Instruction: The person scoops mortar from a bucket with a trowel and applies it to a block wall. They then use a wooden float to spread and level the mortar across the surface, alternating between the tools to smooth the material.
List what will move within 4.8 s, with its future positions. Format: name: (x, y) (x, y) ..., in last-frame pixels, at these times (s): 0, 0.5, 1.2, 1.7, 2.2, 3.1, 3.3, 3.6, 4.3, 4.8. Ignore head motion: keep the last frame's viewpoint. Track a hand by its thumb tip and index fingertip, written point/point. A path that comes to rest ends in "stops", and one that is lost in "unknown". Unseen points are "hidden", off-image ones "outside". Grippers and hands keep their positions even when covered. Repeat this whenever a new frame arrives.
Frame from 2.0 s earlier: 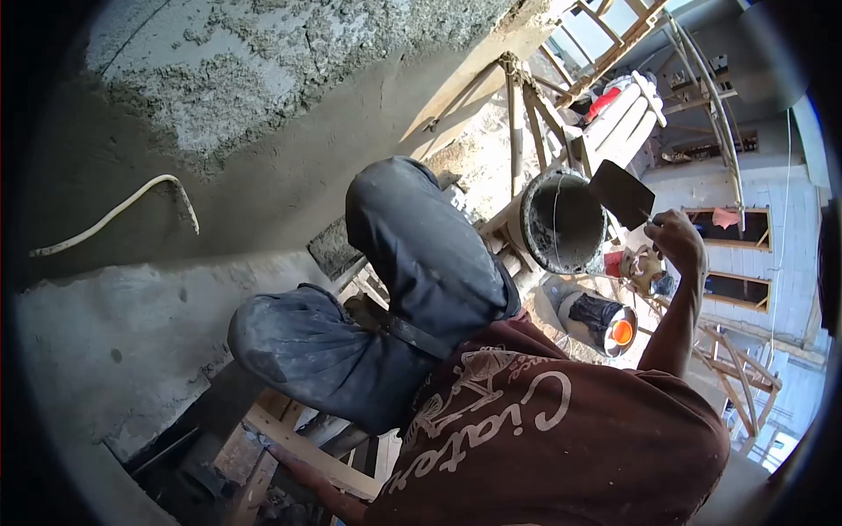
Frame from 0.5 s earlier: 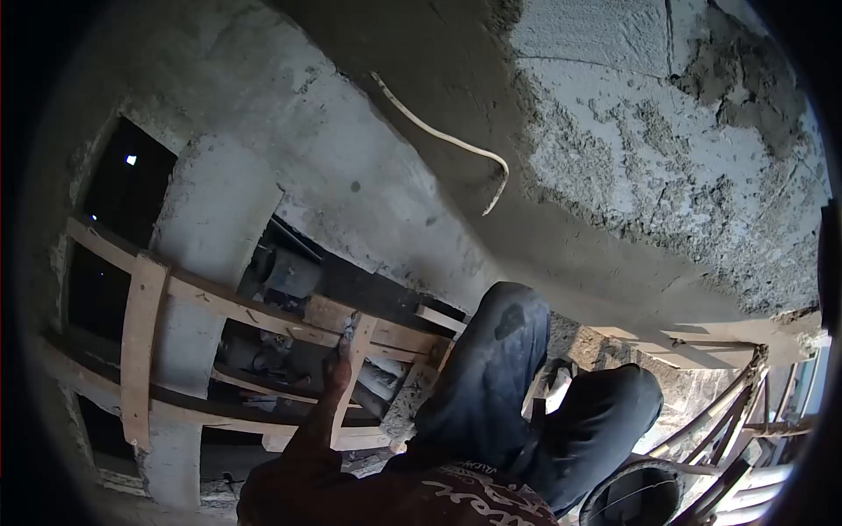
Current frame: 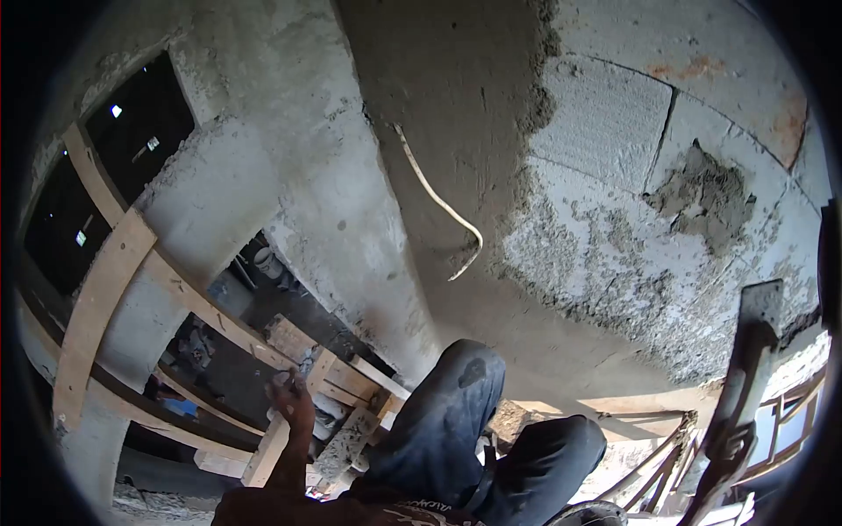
long wooden float: (739, 394) (508, 230) (465, 122) (453, 124) (470, 133) (437, 144) (425, 118) (422, 106) (428, 116) (429, 109)
left hand: (298, 370)/(291, 373) (515, 248)/(486, 241) (461, 120)/(442, 99) (418, 106)/(400, 101) (439, 122)/(410, 113) (419, 116)/(383, 123) (403, 85)/(370, 93) (393, 68)/(366, 83) (403, 75)/(366, 83) (402, 67)/(361, 73)
right hand: (731, 434)/(746, 424) (537, 279)/(541, 242) (624, 12)/outside (612, 17)/outside (611, 18)/outside (614, 17)/outside (616, 15)/outside (622, 20)/outside unknown

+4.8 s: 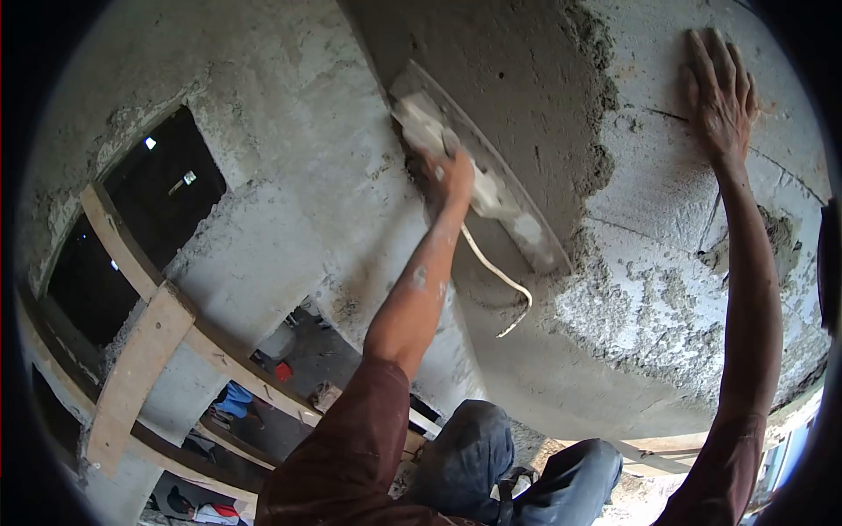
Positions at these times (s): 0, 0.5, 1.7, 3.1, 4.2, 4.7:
long wooden float: (479, 168) (478, 151) (525, 175) (496, 189) (452, 236) (454, 250)
left hand: (447, 123)/(402, 129) (446, 105)/(405, 117) (446, 145)/(431, 167) (454, 140)/(426, 161) (437, 220)/(424, 218) (450, 240)/(427, 238)
right hand: (685, 64)/(691, 28) (684, 66)/(690, 29) (677, 77)/(690, 38) (676, 67)/(683, 29) (675, 87)/(688, 48) (676, 76)/(689, 39)

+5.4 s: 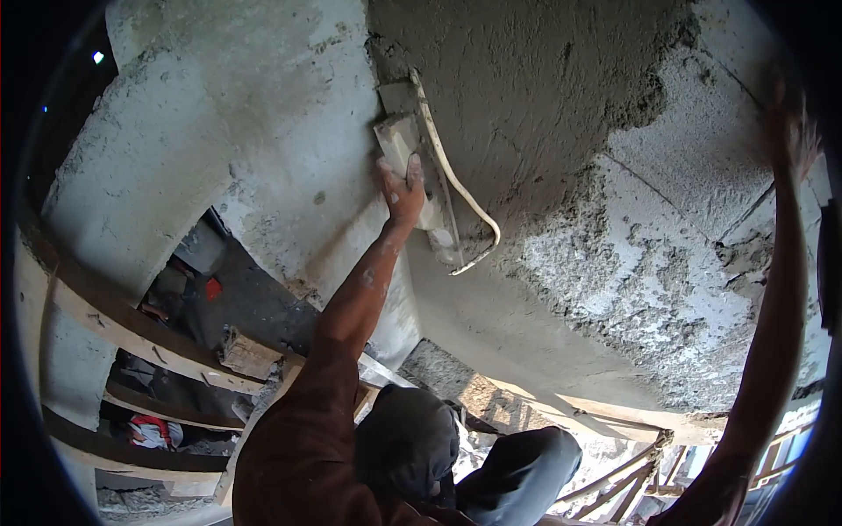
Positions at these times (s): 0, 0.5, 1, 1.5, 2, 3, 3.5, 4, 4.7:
long wooden float: (418, 171) (427, 172) (430, 167) (405, 263) (278, 229) (787, 372) (693, 244) (485, 76) (419, 36)
white electrical cable: (451, 178) (451, 178) (451, 178) (451, 178) (451, 178) (452, 167) (476, 137) (490, 181) (481, 173)
left hand: (417, 156)/(385, 154) (422, 161)/(394, 164) (427, 156)/(401, 152) (403, 248)/(385, 244) (320, 267)/(282, 259) (475, 148)/(421, 127) (509, 146)/(471, 136) (540, 137)/(493, 122) (537, 130)/(469, 117)

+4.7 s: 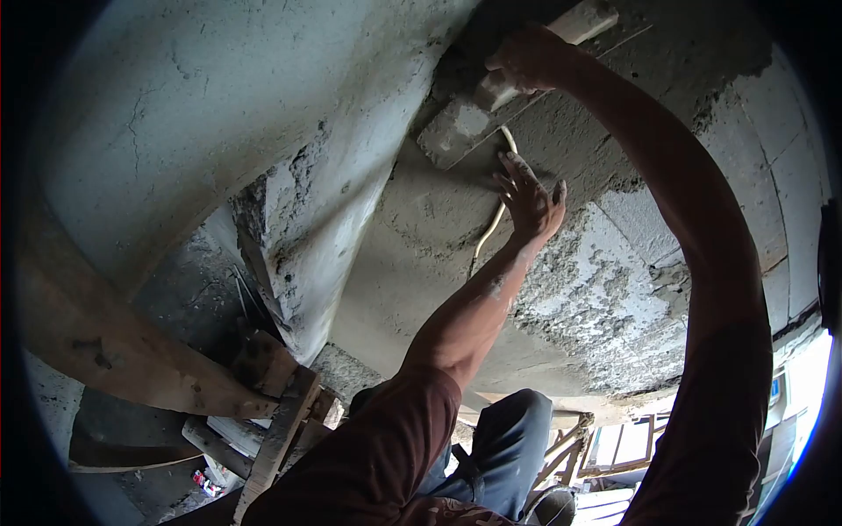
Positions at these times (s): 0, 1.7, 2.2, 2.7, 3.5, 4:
long wooden float: (520, 82) (489, 50) (617, 110) (719, 199) (495, 295) (504, 291)
white electrical cable: (505, 197) hidden (511, 169) (499, 149) (496, 196) (496, 196)
right hand: (517, 75)/(504, 66) (480, 38)/(477, 28) outside (722, 220)/(751, 208) (488, 345)/(501, 330) (482, 355)/(512, 328)

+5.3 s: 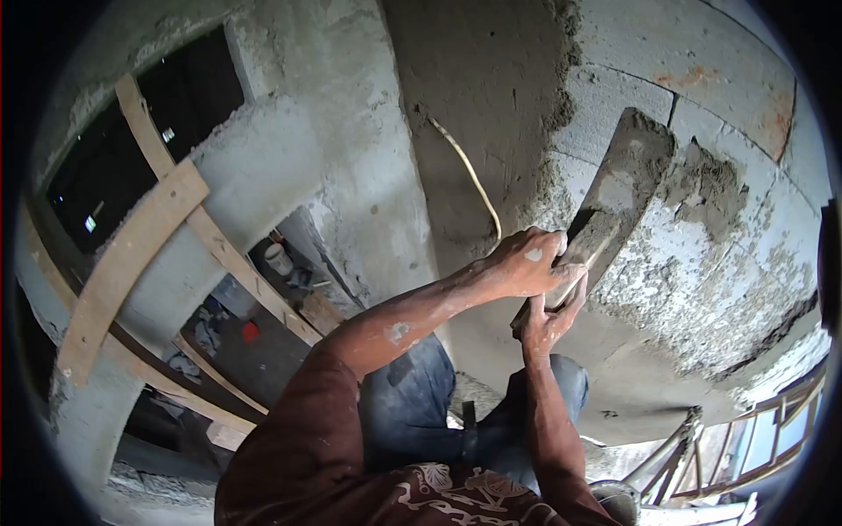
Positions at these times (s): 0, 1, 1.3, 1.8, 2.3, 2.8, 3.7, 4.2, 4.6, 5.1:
long wooden float: (599, 224) (484, 115) (473, 120) (473, 129) (463, 91) (463, 117) (466, 71) (446, 187) (436, 227) (443, 199)
left hand: (576, 270)/(557, 241) (512, 282)/(498, 236) (510, 282)/(505, 243) (506, 272)/(506, 241) (515, 271)/(513, 245) (503, 262)/(499, 234) (500, 251)/(502, 229) (373, 200)/(366, 174) (227, 262)/(190, 236) (254, 256)/(199, 239)
right hand: (538, 281)/(581, 269) (517, 154)/(516, 115) (501, 146)/(500, 109) (503, 163)/(497, 125) (486, 129)/(490, 94) (486, 147)/(483, 114) (487, 104)/(491, 70) (444, 243)/(470, 199) (429, 262)/(447, 233) (441, 230)/(453, 200)

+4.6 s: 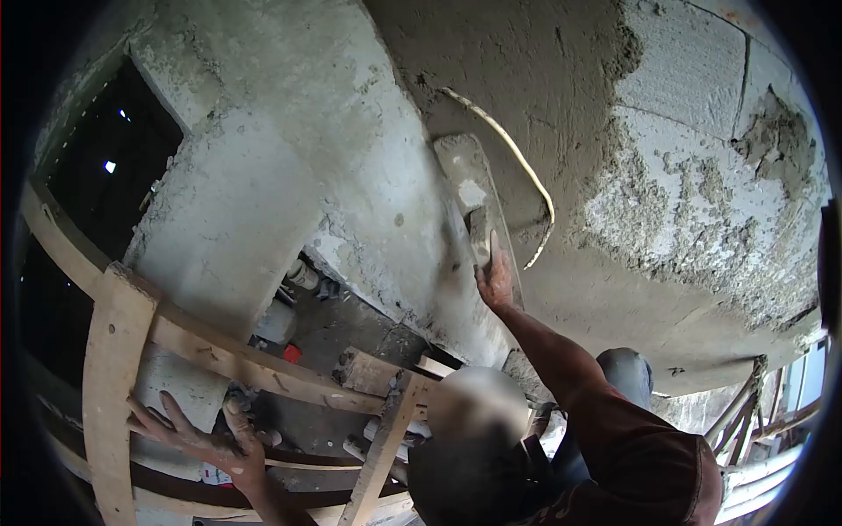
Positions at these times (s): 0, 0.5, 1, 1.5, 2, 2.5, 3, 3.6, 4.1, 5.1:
long wooden float: (480, 224) (479, 186) (468, 174) (470, 183) (473, 183) (475, 250) (613, 187) (768, 233) hidden (744, 464)
left hand: (221, 398)/(155, 387) (259, 348)/(181, 352) (256, 346)/(181, 353) (255, 347)/(182, 355) (255, 347)/(186, 351) (256, 353)/(186, 352) (254, 355)/(201, 362) (271, 368)/(208, 375) (300, 364)/(230, 393) (625, 332)/(619, 326)
right hand: (480, 268)/(496, 228) (485, 223)/(493, 185) (473, 213)/(484, 175) (475, 221)/(487, 184) (478, 225)/(488, 187) (475, 303)/(496, 259) (603, 263)/(633, 217) (734, 314)/(763, 279) unknown

